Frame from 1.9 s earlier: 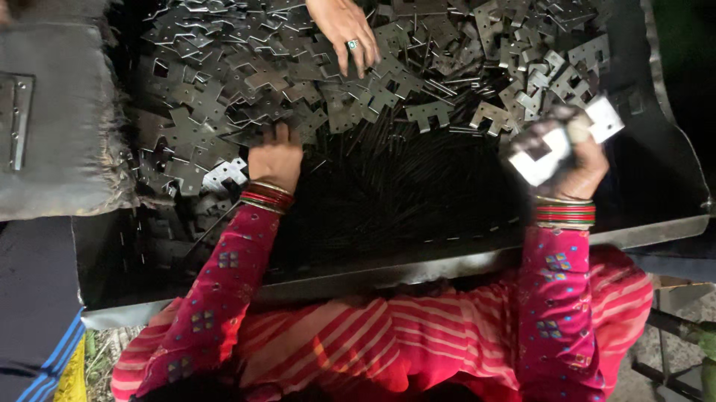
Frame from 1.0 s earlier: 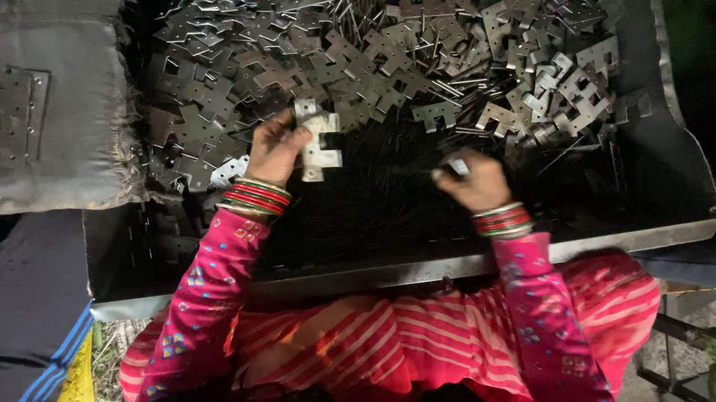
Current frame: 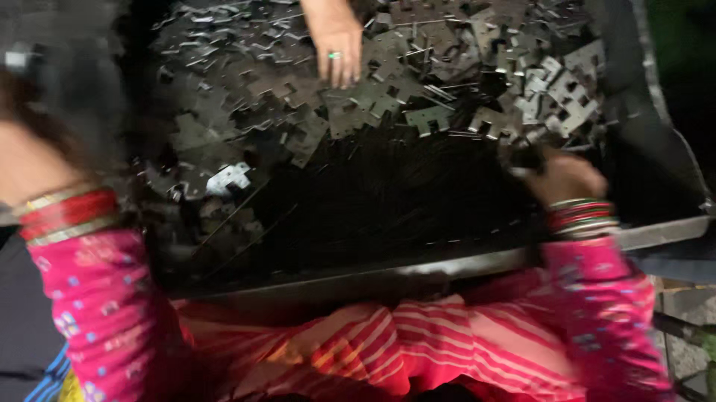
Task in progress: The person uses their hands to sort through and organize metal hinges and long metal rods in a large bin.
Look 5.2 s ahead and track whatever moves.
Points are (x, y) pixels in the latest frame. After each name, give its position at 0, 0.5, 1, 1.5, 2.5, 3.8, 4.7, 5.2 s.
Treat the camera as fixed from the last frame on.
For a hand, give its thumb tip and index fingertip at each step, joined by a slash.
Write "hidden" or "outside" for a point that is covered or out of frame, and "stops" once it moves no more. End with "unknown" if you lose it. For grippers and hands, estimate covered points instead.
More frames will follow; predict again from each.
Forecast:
notched steel hinge leaf: (36, 78) outside outside outside hidden hidden hidden hidden
notched steel hinge leaf: (19, 67) outside outside outside hidden hidden hidden hidden
dark purple rag: hidden (556, 168) (558, 141) (389, 173) (351, 194) (98, 253) (121, 246) (121, 246)
bent metal strip tongs: (241, 223) (241, 223) (241, 223) (241, 223) (241, 223) hidden (271, 160) (311, 148)
left hand: (63, 129)/(50, 115) (212, 136)/(184, 114) (348, 195)/(344, 164) (391, 219)/(382, 172) (351, 179)/(352, 155) (207, 235)/(177, 215) (233, 209)/(238, 191) (301, 185)/(261, 146)
right hand: (512, 177)/(536, 158) (543, 180)/(552, 166) (641, 156)/(635, 152) (433, 201)/(446, 161) (362, 225)/(375, 167) (370, 211)/(382, 188) (487, 130)/(508, 113) (376, 185)/(370, 173)

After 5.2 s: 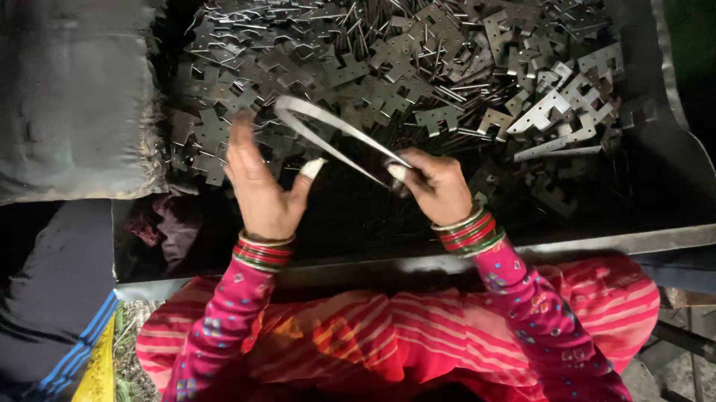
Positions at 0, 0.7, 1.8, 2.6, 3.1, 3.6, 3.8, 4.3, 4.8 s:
bent metal strip tongs: (333, 140) (348, 168) (352, 145) (345, 112) (396, 152) (411, 126) (450, 122) (420, 165) (406, 133)
left hand: (323, 172)/(288, 133) (356, 209)/(349, 206) (343, 206)/(333, 204) (327, 160)/(324, 155) (392, 198)/(383, 197) (394, 164)/(394, 161) (403, 156)/(407, 142) (428, 210)/(417, 207) (415, 161)/(416, 155)
right hand: (393, 176)/(388, 165) (333, 120)/(350, 114) (350, 96)/(359, 109) (338, 57)/(352, 65) (397, 96)/(408, 98) (419, 66)/(436, 80) (474, 62)/(489, 71) (413, 98)/(425, 104) (407, 98)/(432, 111)

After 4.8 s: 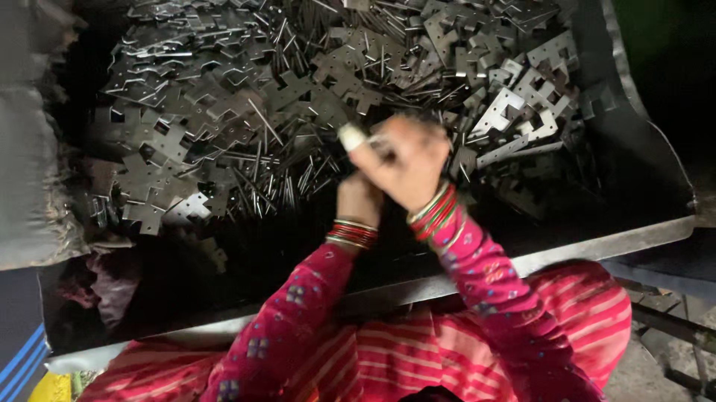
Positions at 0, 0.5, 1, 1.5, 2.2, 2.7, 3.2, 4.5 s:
bent metal strip tongs: (371, 151) (359, 205) (327, 170) (380, 123) (346, 201) (491, 120) (599, 136) (575, 65)
left hand: (382, 183)/(383, 176) (353, 226)/(359, 211) (342, 231)/(339, 214) (368, 151)/(352, 137) (308, 255)/(307, 215) (383, 234)/(374, 227) (386, 249)/(369, 245) (389, 255)/(372, 256)
right hand: (352, 135)/(382, 146) (308, 264)/(336, 257) (366, 305)/(378, 284) (444, 200)/(463, 191) (438, 189)/(455, 187) (466, 130)/(459, 122) (616, 165)/(623, 146) (583, 103)/(607, 89)

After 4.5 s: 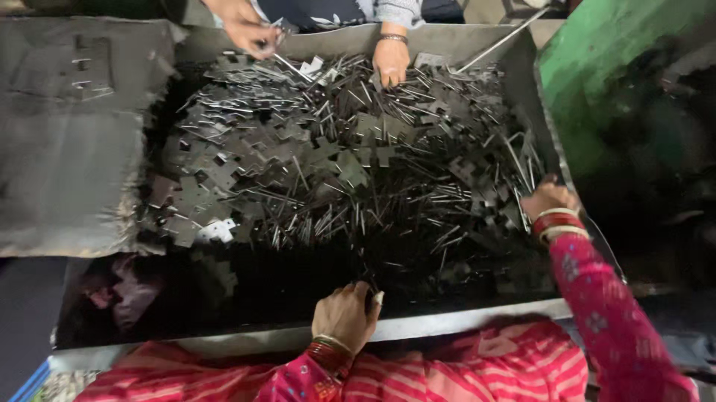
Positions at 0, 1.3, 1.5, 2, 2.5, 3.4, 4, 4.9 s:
bent metal strip tongs: (521, 173) (261, 200) (195, 271) (317, 164) (235, 270) (214, 278) (268, 273) (234, 265)
left hand: (381, 297)/(366, 299) (212, 218)/(224, 195) (156, 296)/(165, 260) (296, 177)/(291, 161) (187, 287)/(202, 257) (175, 296)/(185, 264) (238, 284)/(243, 270) (191, 311)/(184, 271)
right hand: (530, 199)/(546, 192) (406, 263)/(421, 260) (406, 264)/(422, 259) (406, 264)/(420, 260) (408, 258)/(421, 255) (415, 259)/(424, 260) (425, 262)/(433, 260) (448, 256)/(453, 249)

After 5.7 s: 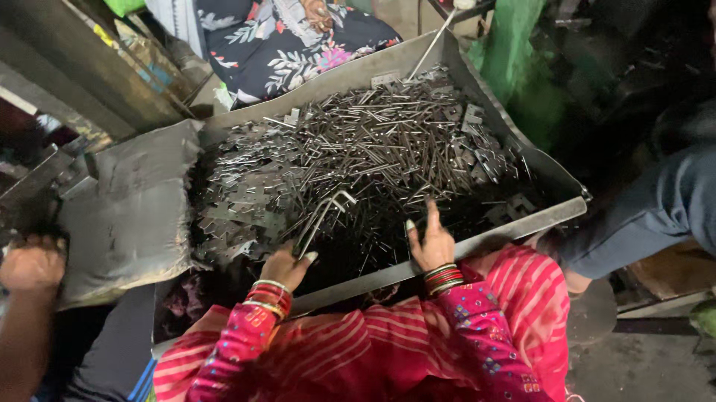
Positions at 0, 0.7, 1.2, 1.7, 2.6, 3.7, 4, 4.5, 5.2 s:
bent metal strip tongs: (321, 220) (401, 120) (379, 181) (359, 217) (378, 251) (366, 229) (348, 257) (346, 239) (468, 195)
left hand: (313, 255)/(297, 251) (403, 134)/(399, 118) (351, 201)/(360, 174) (324, 244)/(333, 210) (334, 264)/(353, 236) (324, 253)/(338, 227) (307, 273)/(328, 248) (297, 253)/(324, 226) (437, 203)/(445, 185)
right hand: (411, 225)/(434, 199) (432, 219)/(445, 207) (436, 219)/(447, 211) (438, 220)/(447, 211) (440, 220)/(448, 215) (441, 224)/(448, 218) (442, 223)/(448, 219) (438, 222)/(447, 219) (433, 225)/(445, 219)

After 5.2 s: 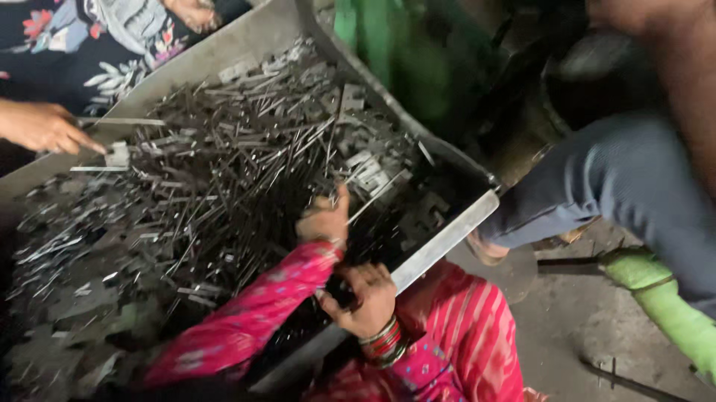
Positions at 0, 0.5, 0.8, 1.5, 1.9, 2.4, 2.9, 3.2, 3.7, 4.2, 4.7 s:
bent metal strip tongs: (365, 190) (306, 146) (347, 112) (273, 217) (375, 148) (301, 183) (193, 294) (336, 206) (366, 206) (272, 278) (189, 302)
left hand: (331, 208)/(334, 185) (290, 184)/(284, 147) (340, 155)/(339, 123) (237, 283)/(231, 224) (355, 171)/(350, 146) (278, 234)/(286, 201) (176, 345)/(168, 290) (292, 241)/(297, 212) (344, 219)/(339, 216) (219, 347)/(232, 290) (168, 372)/(150, 333)
right hand: (327, 291)/(341, 274) (340, 270)/(344, 272) (351, 269)/(353, 274) (345, 281)/(348, 285) (360, 282)/(351, 278) (356, 281)/(353, 277) (356, 278)/(357, 282) (361, 279)/(359, 279) (366, 285)/(357, 279) (362, 285)/(356, 282) (362, 275)/(359, 275)

